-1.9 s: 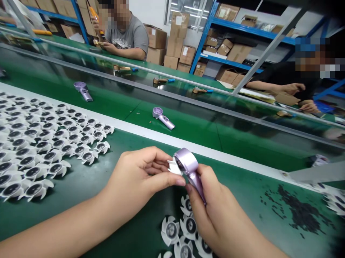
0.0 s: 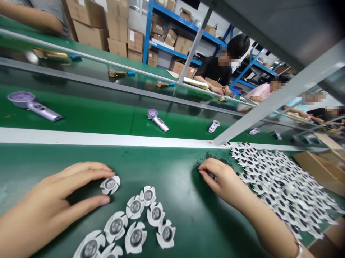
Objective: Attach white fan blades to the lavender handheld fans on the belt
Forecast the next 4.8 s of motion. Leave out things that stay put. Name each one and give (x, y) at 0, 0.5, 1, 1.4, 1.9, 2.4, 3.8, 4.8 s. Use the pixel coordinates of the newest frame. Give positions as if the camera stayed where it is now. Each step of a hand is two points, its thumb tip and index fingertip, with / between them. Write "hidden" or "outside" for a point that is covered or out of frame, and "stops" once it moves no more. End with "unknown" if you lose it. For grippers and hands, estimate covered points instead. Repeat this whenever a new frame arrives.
lavender handheld fan: (214, 126) (214, 126) (214, 126) (214, 126) (214, 126) (184, 123) (90, 173) (165, 121)
white fan blade: (111, 184) (111, 184) (94, 196) (92, 193) (86, 188) (73, 173) (67, 182) hidden
left hand: (103, 197)/(109, 177) (108, 195)/(113, 178) (98, 209)/(99, 192) (94, 204)/(96, 193) (91, 196)/(95, 185) (72, 178)/(78, 169) (76, 193)/(60, 183) (91, 232)/(103, 201)
right hand: (203, 171)/(199, 173) (197, 166)/(195, 170) (104, 191)/(98, 198) (106, 189)/(101, 195) (100, 198)/(84, 207) (176, 113)/(180, 110) (119, 182)/(117, 189) (173, 127)/(175, 122)

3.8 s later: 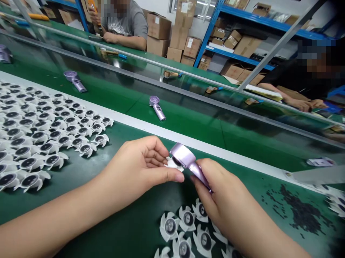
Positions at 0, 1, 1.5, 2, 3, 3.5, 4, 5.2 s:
lavender handheld fan: (190, 163) (248, 132) (160, 103) stops
lavender handheld fan: (321, 163) (321, 163) (321, 163) (321, 163) (321, 163) (262, 154) (220, 148) (194, 171)
white fan blade: (170, 226) (168, 220) (168, 174) (173, 173) (175, 182) (163, 165) (169, 153) (179, 166)
left hand: (185, 177)/(167, 162) (177, 211)/(179, 188) (172, 189)/(174, 171) (181, 185)/(178, 172) (187, 197)/(176, 191) (177, 181)/(164, 163) (180, 166)/(177, 152) (190, 181)/(175, 164)
right hand: (198, 178)/(200, 185) (237, 138)/(239, 134) (279, 206)/(269, 204) (230, 183)/(228, 189) (191, 201)/(175, 194) unknown

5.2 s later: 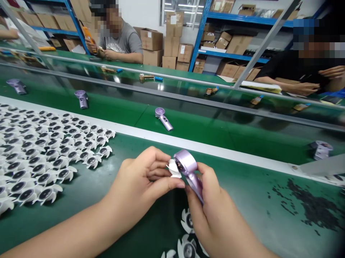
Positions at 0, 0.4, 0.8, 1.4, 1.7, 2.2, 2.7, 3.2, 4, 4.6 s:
lavender handheld fan: (190, 172) (188, 174) (187, 175) (247, 131) stops
lavender handheld fan: (322, 149) (322, 149) (322, 149) (322, 149) (322, 149) (322, 149) (322, 149) (322, 149) (191, 169) (190, 169)
white fan blade: (191, 220) (191, 220) (191, 220) (181, 190) (176, 185) (181, 185) (182, 186) (180, 177) (176, 173) (175, 170)
left hand: (185, 182)/(170, 167) (182, 179)/(172, 169) (186, 186)/(168, 154) (180, 196)/(186, 200) (176, 192)/(185, 185) (182, 194)/(188, 180) (190, 202)/(178, 175) (186, 185)/(174, 172) (185, 191)/(168, 160) (181, 184)/(163, 151)
right hand: (188, 188)/(187, 170) (191, 189)/(187, 171) (186, 185)/(184, 168) (260, 157)/(252, 154) (281, 197)/(271, 194) (225, 180)/(226, 186) (191, 185)/(188, 190) (211, 162)/(201, 151) (187, 183)/(192, 188) (188, 181)/(194, 187)

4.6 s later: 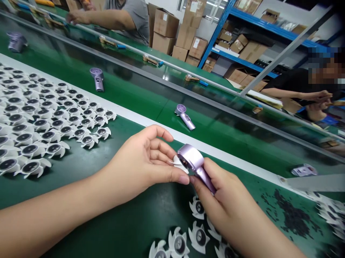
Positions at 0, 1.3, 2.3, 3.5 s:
lavender handheld fan: (196, 166) (233, 138) stops
lavender handheld fan: (305, 171) (305, 171) (305, 171) (248, 142)
white fan blade: hidden (177, 189) (182, 182) (180, 166)
left hand: (189, 180)/(171, 142) (176, 196)/(188, 192) (190, 196)/(191, 176) (191, 178)/(181, 155)
right hand: (191, 177)/(197, 184) (266, 182)/(261, 181) (205, 185)/(207, 191) (241, 138)/(242, 142)

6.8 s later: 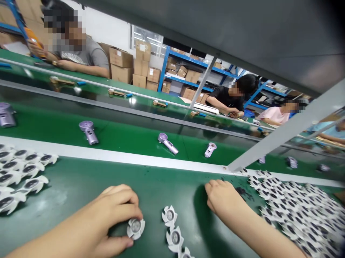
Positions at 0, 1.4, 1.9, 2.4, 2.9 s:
lavender handheld fan: (210, 149) (210, 149) (173, 151) (140, 182) (140, 184)
white fan blade: hidden (124, 201) (123, 192) (118, 193) (116, 194)
right hand: (214, 194)/(210, 196) (164, 171)/(161, 162) (171, 155)/(173, 149) (146, 189)/(138, 175) (145, 191)/(135, 179)

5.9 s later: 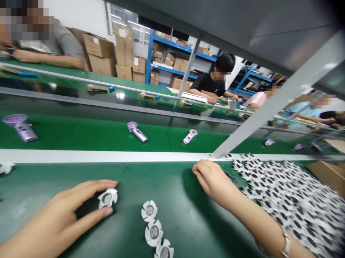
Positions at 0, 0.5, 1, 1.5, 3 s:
lavender handheld fan: (190, 136) (190, 136) (190, 136) (177, 134) (122, 195)
white fan blade: (108, 199) (99, 217) (97, 212) (90, 196) (80, 206)
left hand: (109, 207)/(116, 187) (102, 238)/(106, 207) (103, 228)/(107, 202) (93, 204)/(103, 180) (76, 207)/(77, 189)
right hand: (194, 171)/(192, 176) (104, 204)/(99, 218) (106, 211)/(90, 220) (169, 132)/(179, 128) (124, 220)/(114, 206)

